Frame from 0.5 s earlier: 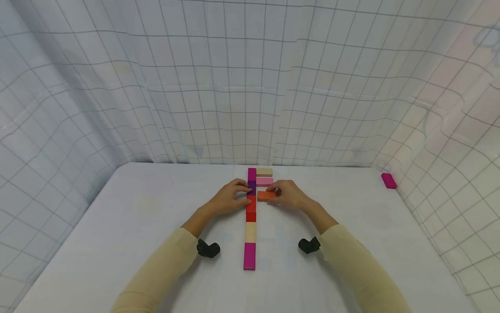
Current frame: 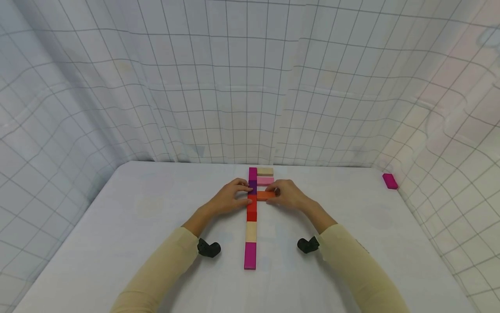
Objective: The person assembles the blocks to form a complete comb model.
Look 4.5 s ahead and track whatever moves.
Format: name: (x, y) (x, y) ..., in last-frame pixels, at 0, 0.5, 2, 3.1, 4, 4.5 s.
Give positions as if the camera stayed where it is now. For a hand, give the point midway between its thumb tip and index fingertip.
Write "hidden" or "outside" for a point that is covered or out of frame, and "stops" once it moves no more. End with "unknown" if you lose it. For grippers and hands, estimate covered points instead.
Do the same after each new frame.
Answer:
magenta rectangular block: (391, 181) (391, 181) (391, 181) (391, 181) (376, 180) (376, 183)
right hand: (258, 197) (257, 197) (299, 188) (365, 180) (369, 183) (370, 185)

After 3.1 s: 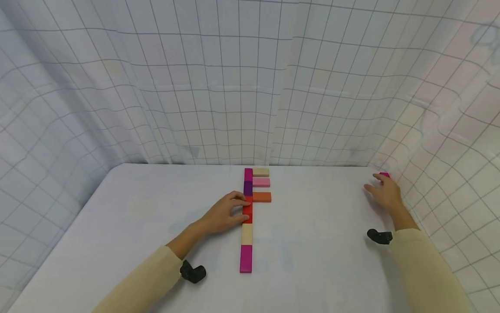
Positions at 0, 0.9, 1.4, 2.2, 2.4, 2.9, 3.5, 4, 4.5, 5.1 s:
magenta rectangular block: (387, 178) (372, 180) (372, 182) (356, 181) (348, 184) (328, 192) (298, 203) (286, 206) (271, 207) (263, 213)
right hand: (361, 179) (365, 182) (366, 184) (350, 182) (342, 186) (321, 193) (294, 203) (281, 206) (266, 208) (258, 212)

